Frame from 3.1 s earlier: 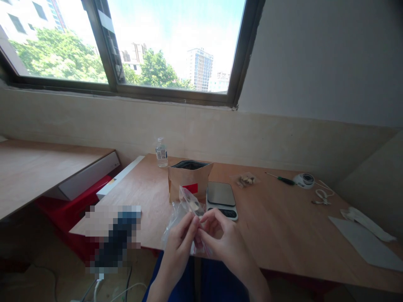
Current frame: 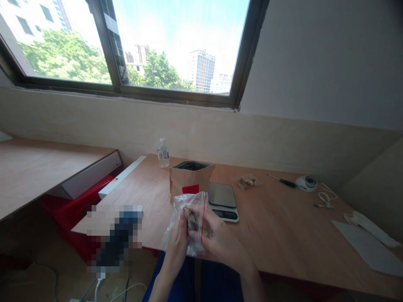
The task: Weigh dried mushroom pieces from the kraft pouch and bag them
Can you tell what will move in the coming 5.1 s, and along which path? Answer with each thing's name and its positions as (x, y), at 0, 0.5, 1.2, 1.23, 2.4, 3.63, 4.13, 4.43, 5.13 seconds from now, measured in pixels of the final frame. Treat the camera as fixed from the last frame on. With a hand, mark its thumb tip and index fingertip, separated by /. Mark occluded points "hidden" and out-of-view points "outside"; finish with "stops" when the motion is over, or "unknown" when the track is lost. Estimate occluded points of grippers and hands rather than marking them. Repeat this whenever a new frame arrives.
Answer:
clear zip bag with red seal: (191, 220) (192, 221) (186, 214) (186, 214) (186, 211) (185, 216) (176, 215) (179, 215) (191, 209)
bunch of brown dried mushroom pieces: (192, 219) (193, 223) (197, 215) (198, 214) (211, 170) hidden hidden hidden hidden
round white dried mushroom: hidden hidden hidden hidden (195, 226) (193, 226) (189, 222) (206, 164) (194, 170)
left hand: (183, 213)/(194, 209) (179, 209)/(187, 208) (173, 206)/(182, 209) (174, 206)/(183, 209) (173, 207)/(182, 203) (175, 208)/(184, 211) (170, 209)/(177, 214) (171, 208)/(179, 211) (177, 208)/(184, 206)
right hand: (191, 234)/(186, 207) (193, 231)/(188, 215) (195, 220)/(191, 209) (194, 219)/(191, 209) (213, 171)/(216, 163) (198, 228)/(192, 226) (197, 230)/(193, 226) (210, 171)/(210, 165) (198, 196)/(196, 192)

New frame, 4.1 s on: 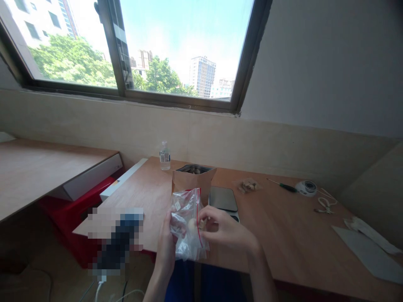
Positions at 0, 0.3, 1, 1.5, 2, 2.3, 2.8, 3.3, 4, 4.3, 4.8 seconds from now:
clear zip bag with red seal: (186, 215) (189, 215) (201, 210) (217, 208) (199, 223) (204, 219) (196, 213) (196, 213) (196, 213) (196, 213) hidden
clear zip bag with red seal: (249, 186) (249, 186) (249, 186) (249, 186) (249, 186) (250, 181) (260, 195) (246, 223) (215, 207) (209, 208) (203, 214)
round white dried mushroom: (193, 225) (210, 168) (197, 173) hidden hidden hidden hidden hidden hidden hidden hidden
bunch of pale dried mushroom pieces: (249, 186) (249, 186) (249, 186) (249, 186) (249, 186) (252, 184) (258, 206) (252, 228) hidden hidden hidden
left hand: (173, 212)/(180, 217) (175, 211)/(182, 214) (180, 211)/(187, 209) (200, 217)/(201, 219) (183, 218)/(178, 214) (191, 221)/(198, 210) (190, 222)/(189, 209) (220, 224)/(219, 235) (211, 213)/(210, 220) (208, 219)/(210, 224) (209, 224)/(209, 233)
right hand: (201, 233)/(197, 228) (214, 175)/(214, 168) (201, 198)/(199, 195) (220, 190)/(213, 191) (241, 189)/(242, 186) (241, 192)/(240, 189) (272, 196)/(272, 194) (250, 207)/(248, 207) (212, 220)/(212, 219) (211, 224)/(210, 225) (213, 223)/(208, 228)

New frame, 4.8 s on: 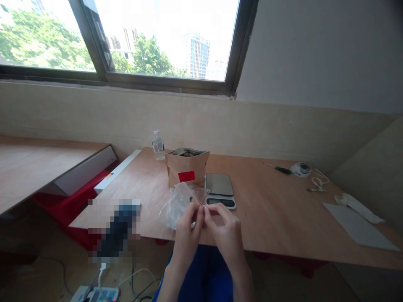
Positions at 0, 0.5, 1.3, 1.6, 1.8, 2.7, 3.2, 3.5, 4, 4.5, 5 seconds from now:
clear zip bag with red seal: (190, 201) (187, 200) (207, 195) (194, 194) (187, 191) (177, 191) (180, 179) (180, 182) (180, 190) (181, 195) (179, 195)
bunch of pale dried mushroom pieces: hidden hidden (205, 203) (196, 198) (192, 197) (178, 202) (183, 193) (181, 190) (188, 190) (202, 137) (186, 154)
left hand: (203, 210)/(204, 218) (201, 210)/(201, 220) (197, 205)/(199, 195) (188, 206)/(186, 192) (188, 204)/(185, 193) (169, 198)/(170, 191) (181, 201)/(175, 190) (185, 201)/(182, 193) (176, 200)/(176, 201) (170, 204)/(172, 202) (169, 200)/(170, 201)
right hand: (206, 209)/(202, 214) (205, 210)/(203, 215) (233, 195)/(239, 189) (193, 202)/(188, 185) (189, 197)/(182, 184) (185, 149)/(178, 144) (189, 179)/(183, 178) (184, 198)/(175, 187) (186, 187)/(187, 182) (203, 139)/(209, 133) (190, 157)/(185, 155)

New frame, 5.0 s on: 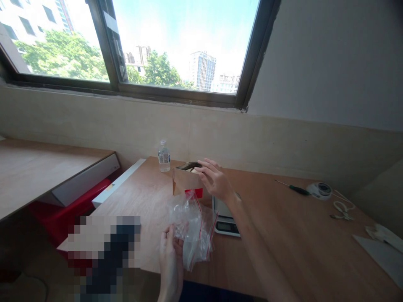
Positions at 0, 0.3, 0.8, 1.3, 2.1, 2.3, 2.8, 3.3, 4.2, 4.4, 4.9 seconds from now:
clear zip bag with red seal: (187, 220) (190, 218) (205, 227) (201, 229) stops
left hand: (174, 224)/(175, 224) (181, 226)/(179, 225) (186, 232)/(181, 232) (200, 229)/(204, 211) (193, 228)/(194, 213) (191, 226)/(190, 212) (191, 225)/(191, 214) (202, 163)/(197, 166) (236, 189)/(236, 190) (230, 191)/(230, 192) (208, 162)/(207, 164)
right hand: (201, 175)/(195, 171) (209, 178)/(200, 170) (214, 196)/(212, 197) (215, 208)/(215, 201) (253, 228)/(248, 227) stops

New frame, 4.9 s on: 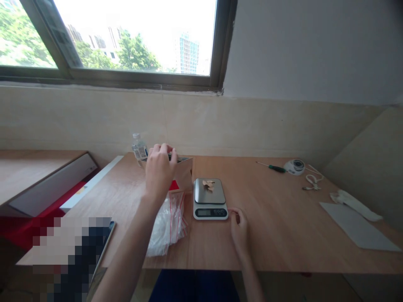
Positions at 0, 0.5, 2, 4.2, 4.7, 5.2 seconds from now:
left hand: (175, 152)/(176, 154) (179, 171)/(173, 171) (190, 155)/(191, 159) (172, 176)/(171, 173) (174, 179)/(179, 177) (171, 171)/(172, 174)

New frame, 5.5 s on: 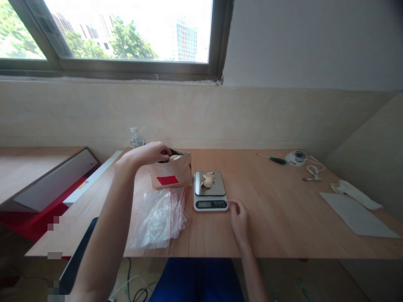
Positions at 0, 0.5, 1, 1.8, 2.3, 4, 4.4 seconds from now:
oval cream dried mushroom: (174, 157) (216, 192) (221, 188) (218, 186) stops
left hand: (168, 158)/(169, 163) (211, 185)/(216, 189) (198, 175)/(203, 172) (167, 160)/(171, 163) (167, 170)/(172, 169) (165, 162)/(165, 167) (154, 154)/(155, 157)
right hand: (233, 203)/(228, 203) (238, 203)/(230, 196) (224, 188)/(224, 183) (240, 205)/(238, 202) (241, 204)/(237, 202) (239, 205)/(234, 204) (239, 205)/(234, 204)

